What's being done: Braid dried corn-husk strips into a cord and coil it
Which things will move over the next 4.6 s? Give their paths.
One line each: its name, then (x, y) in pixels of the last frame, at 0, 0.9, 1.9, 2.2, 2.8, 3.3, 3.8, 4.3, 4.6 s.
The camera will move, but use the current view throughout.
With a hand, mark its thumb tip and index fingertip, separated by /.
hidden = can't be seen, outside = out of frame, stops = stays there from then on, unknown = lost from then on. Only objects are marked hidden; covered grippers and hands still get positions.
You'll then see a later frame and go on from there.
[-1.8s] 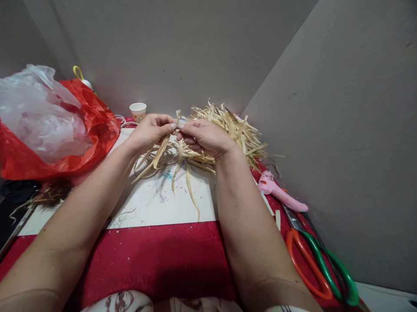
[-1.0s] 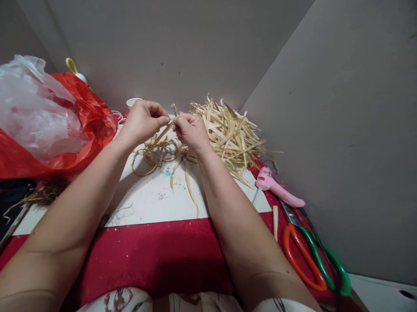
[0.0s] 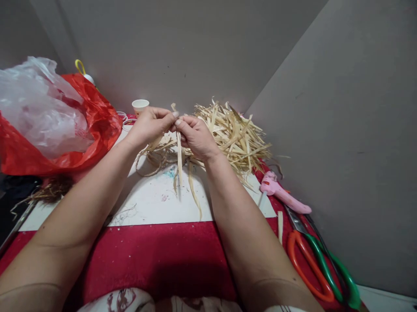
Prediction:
short corn-husk braid with loose ends: (177, 127) (177, 129) (175, 133) (172, 129) (171, 123) (179, 127) (185, 128) stops
left hand: (185, 115)/(174, 130) (178, 126)/(172, 125) (177, 129)/(166, 131) (168, 123)/(166, 127) (173, 120)/(169, 121) (182, 121)/(174, 127) (187, 126)/(181, 128) stops
right hand: (169, 115)/(174, 131) (170, 124)/(176, 134) (170, 130)/(175, 138) (174, 125)/(177, 128) (174, 129)/(168, 127) (185, 101)/(186, 119) (184, 108)/(193, 121) stops

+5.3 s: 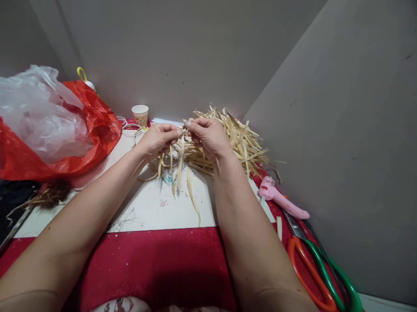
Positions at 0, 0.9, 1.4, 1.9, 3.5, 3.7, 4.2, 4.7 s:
short corn-husk braid with loose ends: (182, 135) (145, 131) (146, 137) (151, 138) (156, 140) (156, 140) (155, 139) (151, 135)
long braided corn-husk cord: (164, 162) (164, 162) (156, 160) (154, 161) (158, 168) (158, 168) (158, 166) (159, 144)
left hand: (186, 133)/(179, 137) (146, 128)/(140, 128) (147, 132)/(141, 133) (154, 133)/(147, 134) (157, 135)/(150, 136) (157, 136)/(152, 138) (156, 135)/(150, 136) (153, 130)/(145, 131)
right hand: (178, 120)/(188, 130) (170, 155)/(165, 147) (166, 153)/(173, 150) (175, 162)/(176, 160) (175, 185)/(177, 185) (176, 187)/(179, 187) (175, 181)/(178, 183) (162, 146)/(164, 150)

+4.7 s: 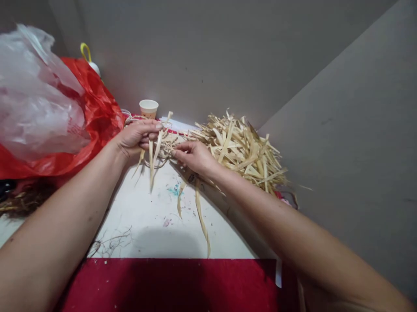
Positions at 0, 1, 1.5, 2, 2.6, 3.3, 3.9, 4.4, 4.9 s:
short corn-husk braid with loose ends: (160, 136) (190, 161) (190, 160) (192, 161) (193, 161) (192, 159) stops
long braided corn-husk cord: (167, 147) (144, 130) stops
corn-husk strip: hidden hidden hidden (256, 178) (346, 150) (246, 181) (220, 179) stops
thin corn-husk strip: hidden hidden hidden hidden hidden hidden hidden (269, 180) (303, 159)
left hand: (165, 130)/(154, 131) (201, 156)/(188, 156) (199, 155)/(186, 156) (200, 157)/(188, 156) (198, 156)/(187, 155) (198, 154)/(188, 154) (196, 153)/(186, 154) stops
right hand: (171, 150)/(172, 155) (260, 152)/(256, 158) (261, 157)/(257, 166) (260, 180)/(259, 184) (378, 130)/(377, 132) (289, 134)/(294, 134) (305, 139)/(308, 137) (274, 180)/(268, 181) (316, 151)/(317, 157)

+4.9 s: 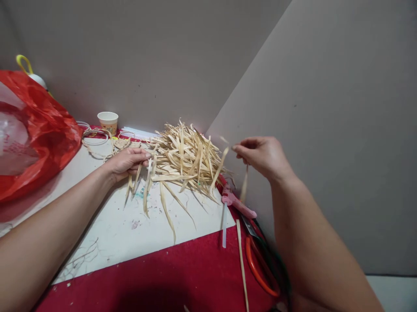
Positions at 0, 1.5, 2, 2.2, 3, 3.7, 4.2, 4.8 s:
short corn-husk braid with loose ends: (150, 163) (127, 146) (131, 145) (132, 145) (142, 147) (149, 140) (157, 138) (155, 142)
thin corn-husk strip: (225, 154) (147, 170) (148, 172) (144, 166) (145, 181) (152, 176) (154, 168) (171, 177)
left hand: (153, 158)/(147, 160) (131, 138)/(128, 142) (136, 139)/(133, 144) (136, 140)/(133, 142) (145, 139)/(139, 143) (156, 137)/(147, 141) (161, 137)/(149, 143) (162, 139)/(154, 146)
right hand: (230, 148)/(232, 151) (145, 120)/(148, 124) (137, 138)/(137, 150) (133, 153)/(133, 164) (132, 147)/(131, 162) (143, 135)/(153, 141) (156, 125)/(164, 137) (150, 135)/(153, 153)

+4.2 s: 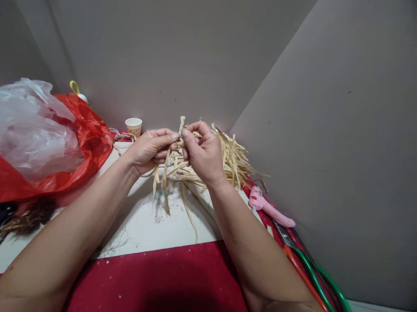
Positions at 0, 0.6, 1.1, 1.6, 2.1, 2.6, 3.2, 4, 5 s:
short corn-husk braid with loose ends: (180, 139) (178, 142) (178, 141) (182, 143) (184, 142) (186, 138) (192, 139) (184, 147) (183, 146)
thin corn-husk strip: (177, 166) (194, 175) (188, 174) (192, 175) (190, 172) (187, 172) (194, 175) (205, 180) (195, 177)
left hand: (183, 137)/(173, 143) (185, 139)/(177, 146) (183, 137)/(180, 139) (183, 145)/(187, 142) (180, 143)/(183, 149) (180, 149)/(184, 148) (191, 155)/(187, 161) (185, 148)/(177, 151) (184, 145)/(176, 148)
right hand: (179, 127)/(187, 137) (174, 136)/(176, 152) (178, 129)/(177, 150) (181, 136)/(184, 151) (185, 136)/(184, 146) (186, 126)/(182, 140) (190, 124)/(185, 140) (183, 144)/(185, 158) (176, 146)/(189, 148)

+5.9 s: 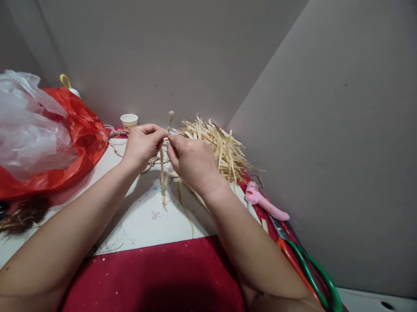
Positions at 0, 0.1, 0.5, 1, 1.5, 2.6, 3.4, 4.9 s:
short corn-husk braid with loose ends: (166, 137) (167, 139) (161, 137) (175, 139) (178, 142) (186, 138) (200, 133) (182, 144)
left hand: (167, 135)/(164, 139) (170, 136)/(165, 141) (165, 134)/(157, 138) (184, 137)/(169, 143) (185, 137)/(174, 146) (175, 146)/(178, 150) (179, 111)/(176, 132) (185, 145)/(175, 145)
right hand: (169, 144)/(168, 148) (168, 145)/(168, 150) (158, 153)/(157, 147) (169, 139)/(177, 139) (175, 142)/(184, 152) (183, 134)/(192, 144) (195, 125)/(199, 138) (178, 147)/(188, 152)

